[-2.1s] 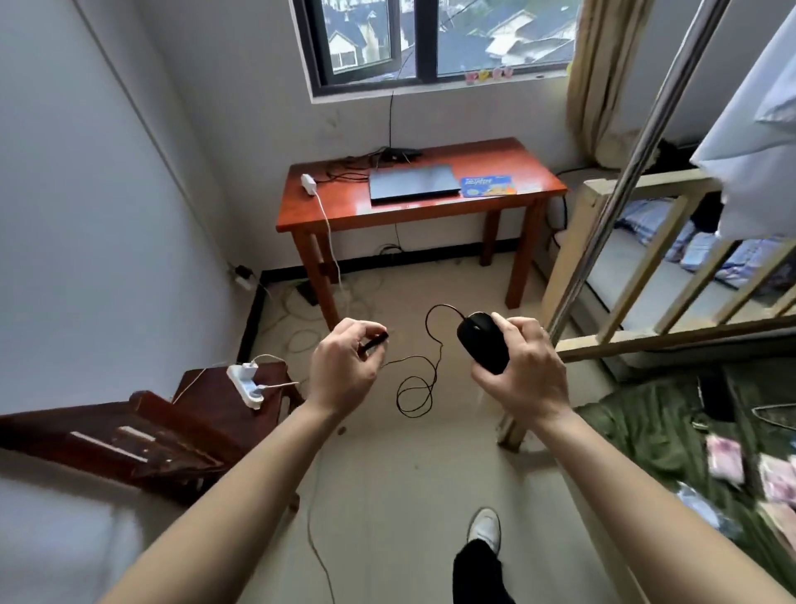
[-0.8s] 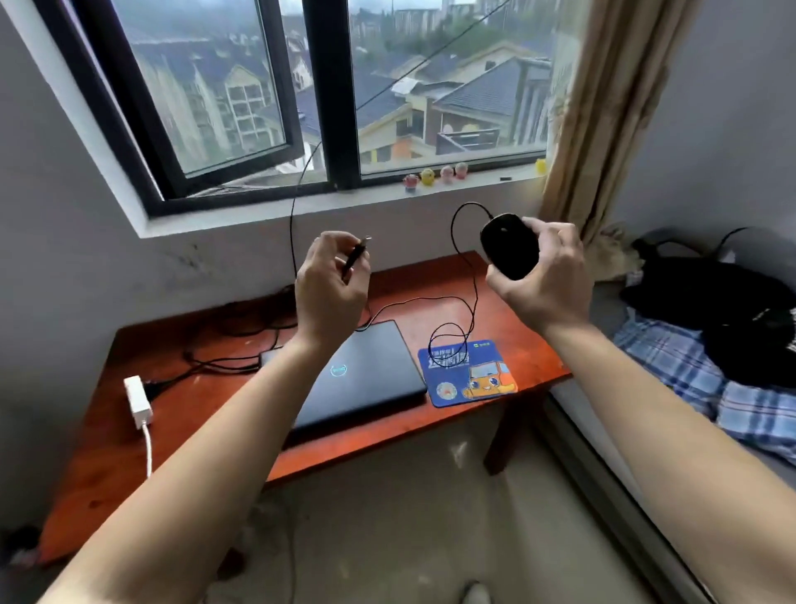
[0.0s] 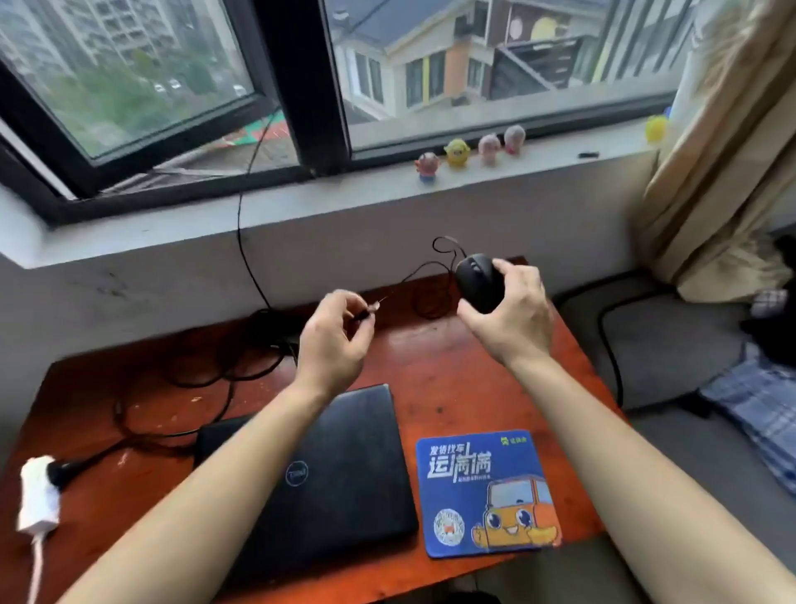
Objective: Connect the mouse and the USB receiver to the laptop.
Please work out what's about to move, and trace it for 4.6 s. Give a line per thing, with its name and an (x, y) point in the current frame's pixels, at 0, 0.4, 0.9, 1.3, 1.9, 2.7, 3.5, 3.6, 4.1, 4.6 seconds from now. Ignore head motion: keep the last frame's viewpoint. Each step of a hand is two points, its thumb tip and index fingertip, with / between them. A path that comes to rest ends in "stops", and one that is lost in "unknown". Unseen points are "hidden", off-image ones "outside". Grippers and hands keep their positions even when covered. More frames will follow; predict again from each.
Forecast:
black wired mouse: (479, 281) (472, 444) (469, 468) (473, 492) (473, 492) (473, 492) (473, 492) (473, 492) (473, 492) hidden
black USB plug of mouse cable: (367, 311) (377, 453) (377, 455) (355, 426) (234, 497) (133, 517) (158, 518) (154, 519) (154, 510) (184, 482)
left hand: (369, 318)/(363, 314) (370, 460)/(375, 453) (369, 461)/(373, 453) (347, 429)/(352, 424) (225, 512)/(229, 497) (122, 534)/(121, 526) (158, 522)/(154, 516) (155, 524)/(147, 522) (149, 519)/(153, 506) (176, 493)/(177, 490)
right hand: (463, 303)/(492, 267) (455, 454)/(487, 431) (449, 480)/(483, 459) (443, 419)/(469, 405) (322, 323)/(310, 325) (238, 342)/(258, 329) (234, 384)/(235, 402) (227, 391)/(241, 393) (218, 488)/(232, 452) (219, 488)/(231, 451)

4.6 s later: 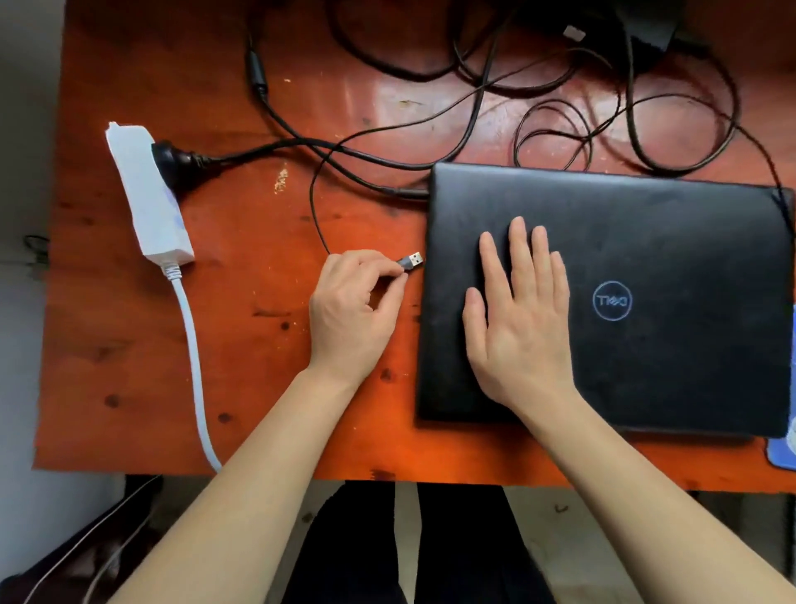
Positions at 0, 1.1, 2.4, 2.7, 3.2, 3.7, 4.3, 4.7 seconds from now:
black USB plug of mouse cable: (409, 262) (407, 277) (405, 284) (407, 283) (408, 282) (410, 282) (404, 284) (404, 284)
left hand: (396, 275)/(397, 271) (386, 281)/(403, 264) (365, 282)/(361, 256) (393, 287)/(387, 266) (393, 282)/(391, 267) (400, 280)/(397, 271) (380, 298)/(365, 244) (370, 334)/(341, 284)
right hand: (476, 291)/(495, 234) (475, 287)/(493, 235) (476, 287)/(492, 236) (476, 286)/(495, 236) (477, 286)/(494, 236) (476, 287)/(495, 235) (474, 288)/(493, 237) (472, 300)/(498, 254)

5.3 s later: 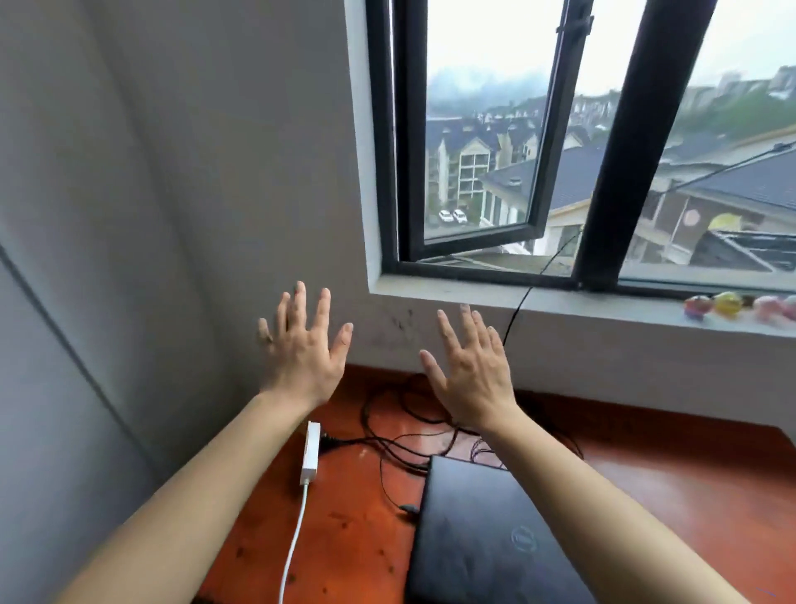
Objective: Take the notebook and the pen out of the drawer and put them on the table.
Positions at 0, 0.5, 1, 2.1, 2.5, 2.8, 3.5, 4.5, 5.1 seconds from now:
left hand: (343, 324)/(321, 296) (146, 493)/(71, 446) unknown
right hand: (424, 350)/(444, 310) (259, 422)/(278, 349) unknown

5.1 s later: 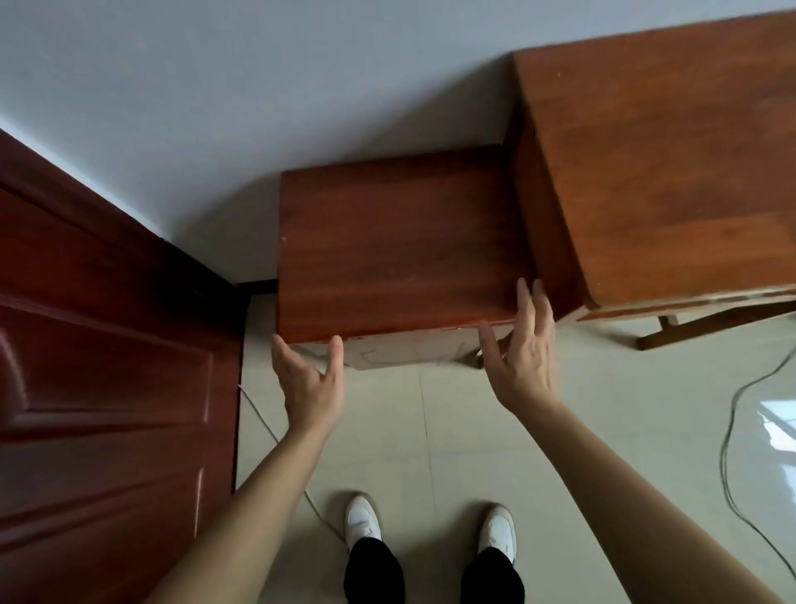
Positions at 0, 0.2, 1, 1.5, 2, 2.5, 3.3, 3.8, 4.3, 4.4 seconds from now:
wooden drawer with red-brown front: (404, 340) (404, 340) (412, 351) (416, 354) (413, 384) (414, 394) (412, 396) (416, 413) (415, 415) (411, 382)
gray ring-bound notebook: hidden hidden hidden hidden (411, 357) (411, 357) (415, 354) (415, 374) (395, 350) (403, 321)
left hand: (335, 337)/(274, 334) (343, 353)/(299, 359) (341, 365)/(324, 349) (327, 370)/(308, 354) (339, 406)/(321, 398) (347, 428)/(340, 415) (384, 419)/(348, 408) (380, 418)/(344, 404) (372, 422)/(335, 407) (376, 420)/(343, 409)
right hand: (482, 320)/(523, 278) (478, 350)/(525, 322) (481, 352)/(511, 326) (481, 344)/(522, 326) (487, 372)/(515, 372) (493, 393)/(518, 385) (448, 344)/(475, 346) (480, 362)/(469, 375) (482, 343)/(460, 339) (485, 315)/(476, 305)

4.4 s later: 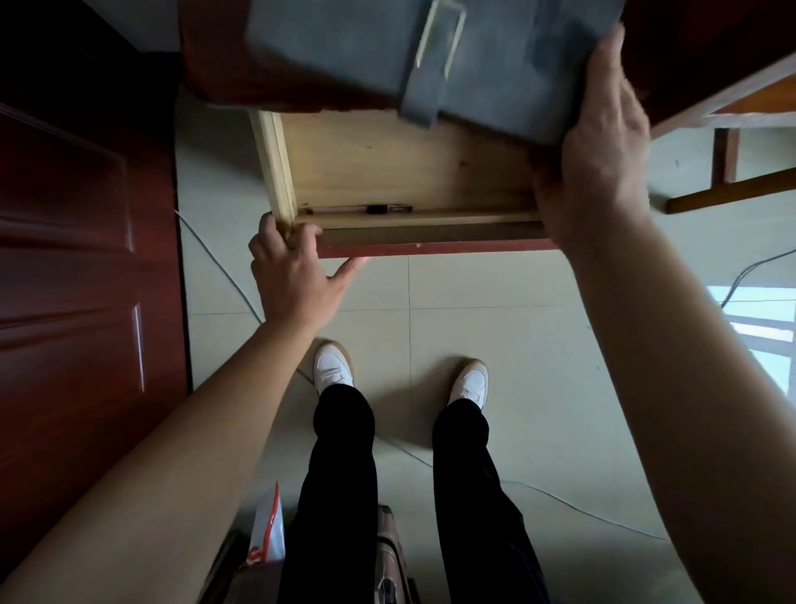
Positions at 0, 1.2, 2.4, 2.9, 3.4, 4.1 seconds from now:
wooden drawer with red-brown front: (417, 199) (409, 190) (420, 187) (423, 186) (421, 117) (408, 126)
gray ring-bound notebook: (435, 44) (459, 28) (459, 28) (459, 28) (459, 28) outside
clear pen with black grip: (358, 208) (357, 208) (495, 303) (542, 257) (566, 130) (537, 158)
left hand: (359, 254)/(309, 237) (353, 252)/(309, 241) (345, 253)/(265, 216) (310, 204)/(317, 208) (268, 47)/(281, 72) (266, 94)/(283, 116)
right hand: (600, 52)/(570, 44) (378, 208)/(394, 204) (501, 269)/(492, 269) (517, 246)/(514, 211) (547, 107)/(547, 74) (517, 129)/(522, 102)

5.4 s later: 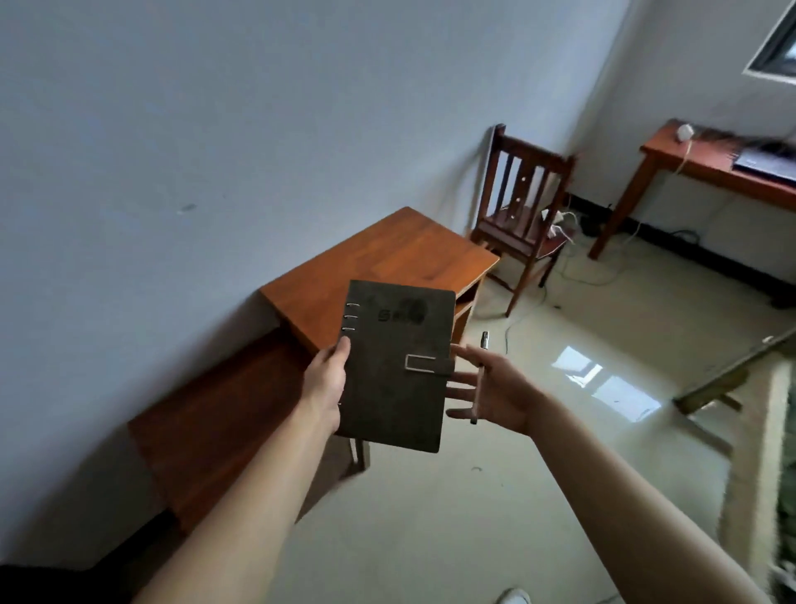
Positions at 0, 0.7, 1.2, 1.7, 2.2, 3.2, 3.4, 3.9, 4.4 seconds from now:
gray ring-bound notebook: (396, 365) (672, 295) (715, 246) (773, 220) outside outside outside outside outside
clear pen with black grip: (479, 377) (762, 305) (785, 252) outside outside outside outside outside outside
left hand: (350, 338)/(356, 344) (641, 234)/(644, 263) (688, 189)/(687, 216) (753, 168)/(755, 193) outside outside outside outside outside
right hand: (457, 346)/(437, 353) (764, 280)/(724, 277) (787, 235)/(755, 236) outside outside outside outside outside outside

